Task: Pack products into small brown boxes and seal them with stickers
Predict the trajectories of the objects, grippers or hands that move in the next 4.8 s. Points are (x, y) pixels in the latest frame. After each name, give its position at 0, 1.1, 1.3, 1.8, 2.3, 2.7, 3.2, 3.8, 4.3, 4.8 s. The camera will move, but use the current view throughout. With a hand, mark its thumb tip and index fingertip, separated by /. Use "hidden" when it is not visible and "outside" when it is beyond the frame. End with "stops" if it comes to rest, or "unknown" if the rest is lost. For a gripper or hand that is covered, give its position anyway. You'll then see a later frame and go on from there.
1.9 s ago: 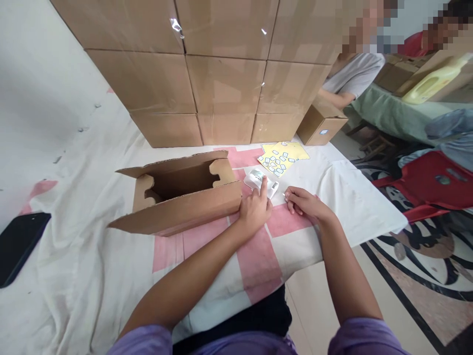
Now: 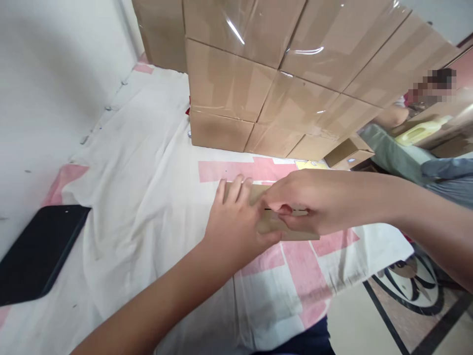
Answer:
small brown cardboard box: (270, 215) (265, 222) (264, 222) (265, 222) (264, 224) (264, 220) (264, 218) (263, 219) (269, 215) (273, 209)
left hand: (281, 228)/(269, 202) (269, 222)/(253, 181) (266, 218)/(255, 184) (268, 222)/(255, 185) (271, 224)/(256, 190) (270, 224)/(254, 189) (269, 224)/(255, 191) (270, 223)/(258, 189) (267, 223)/(265, 194) (266, 216)/(272, 215)

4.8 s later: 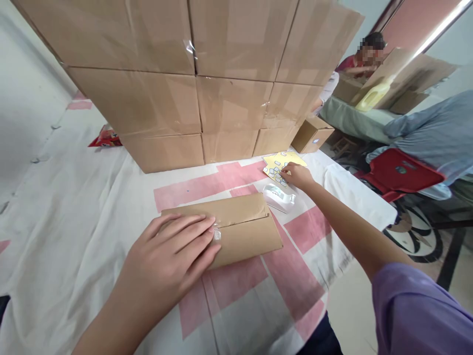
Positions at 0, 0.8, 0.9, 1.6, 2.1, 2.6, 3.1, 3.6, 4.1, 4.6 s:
small brown cardboard box: (224, 230) (216, 233) (215, 233) (210, 233) (210, 232) (212, 232) (211, 233) (222, 233) (269, 264) hidden
small blue-bordered label sticker: (282, 174) hidden hidden (216, 222) (215, 220) (218, 222) (217, 223) (305, 135) stops
left hand: (211, 244)/(220, 239) (200, 246)/(213, 242) (200, 247)/(212, 244) (205, 249)/(211, 242) (205, 249)/(211, 242) (203, 246)/(210, 240) (200, 246)/(207, 240) (198, 248)/(205, 241) unknown
right hand: (282, 176)/(282, 176) (272, 220)/(272, 225) (273, 224)/(271, 229) (269, 234)/(264, 238) (272, 236)/(264, 239) (283, 242)/(298, 256) (285, 238)/(300, 251) (270, 275)/(274, 206) (331, 306)/(334, 226) unknown

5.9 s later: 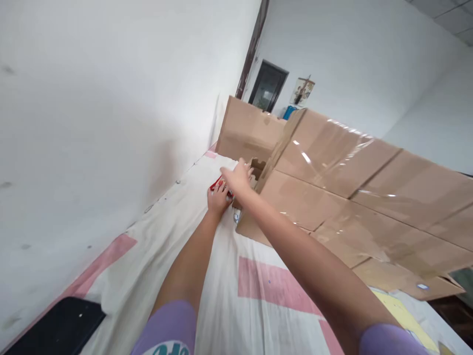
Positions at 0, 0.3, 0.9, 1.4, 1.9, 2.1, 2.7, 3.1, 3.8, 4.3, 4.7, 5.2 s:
small brown cardboard box: (250, 179) (248, 180) (234, 174) (231, 185) outside outside hidden hidden hidden hidden hidden hidden
red snack packet: (220, 186) (226, 183) (211, 171) (197, 180) outside hidden hidden hidden outside hidden hidden hidden
left hand: (235, 189)/(231, 183) (228, 189)/(225, 185) (216, 178)/(217, 174) (220, 218)/(219, 221) unknown
right hand: (224, 168)/(235, 157) (236, 172)/(241, 171) (228, 167)/(225, 172) (237, 186)/(230, 186) outside outside unknown

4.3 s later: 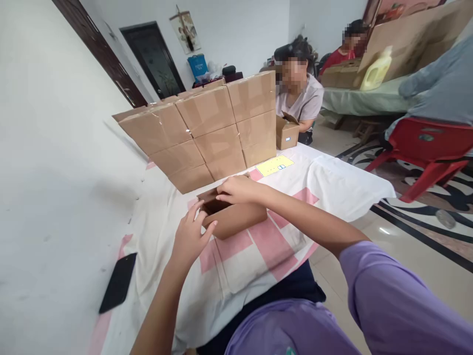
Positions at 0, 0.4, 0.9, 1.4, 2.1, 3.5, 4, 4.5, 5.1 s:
small brown cardboard box: (233, 212) (235, 211) (233, 207) (232, 208) (233, 210) (229, 202) (229, 201) (229, 200) (234, 200)
left hand: (214, 221)/(209, 221) (217, 220)/(214, 219) (216, 217)/(213, 207) (210, 215)/(208, 204) (209, 213)/(190, 199) (229, 212)/(219, 196) (229, 211)/(219, 196) stops
right hand: (219, 196)/(223, 198) (218, 199)/(225, 200) (255, 173)/(250, 177) (252, 193)/(248, 200) (255, 198)/(252, 181) (266, 189)/(267, 188) (265, 189)/(267, 189) (272, 186)/(274, 188) (270, 189)/(276, 192)

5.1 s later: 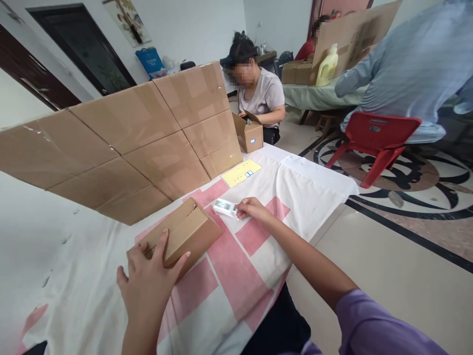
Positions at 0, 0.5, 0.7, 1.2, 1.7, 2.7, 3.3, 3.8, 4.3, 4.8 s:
small brown cardboard box: (181, 238) (181, 240) (180, 240) (177, 241) (177, 243) (177, 253) (142, 271) (142, 272) (149, 268) (163, 263)
strip of clear tape: hidden hidden hidden (239, 212) (239, 211) (199, 220) (133, 265) (131, 267) (116, 279) (129, 262)
left hand: (183, 250)/(163, 232) (182, 251)/(162, 233) (182, 250)/(162, 233) (182, 250)/(163, 233) (182, 249)/(162, 233) (177, 271)/(169, 242) (136, 269)/(149, 254) (121, 274)/(129, 282) (104, 299)/(110, 299) (120, 279)/(136, 283)
right hand: (235, 207)/(241, 210) (234, 209)/(245, 210) (235, 209)/(245, 209) (237, 210)/(244, 211) (237, 210)/(244, 210) (201, 225)/(217, 214) (138, 264)/(146, 254) (143, 258)/(145, 258) (147, 251)/(138, 233) (168, 248)/(161, 243)

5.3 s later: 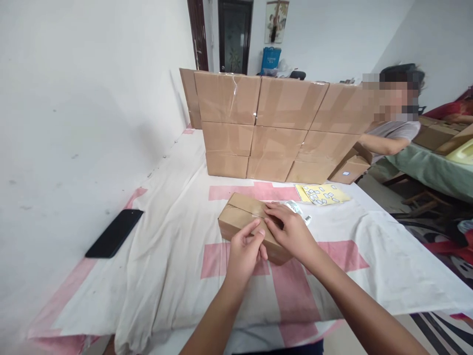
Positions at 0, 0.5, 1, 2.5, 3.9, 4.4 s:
small brown cardboard box: (253, 223) (253, 223) (255, 226) (261, 232) (262, 229) (260, 228)
strip of clear tape: (256, 214) (258, 214) (261, 218) hidden (279, 227) (279, 227)
left hand: (266, 228)/(260, 220) (266, 228)/(262, 222) (268, 229)/(262, 222) (239, 215)/(240, 188) (273, 228)/(272, 225) (274, 239)/(270, 231)
right hand: (267, 218)/(261, 211) (265, 223)/(262, 206) (265, 223)/(263, 206) (281, 242)/(271, 223) stops

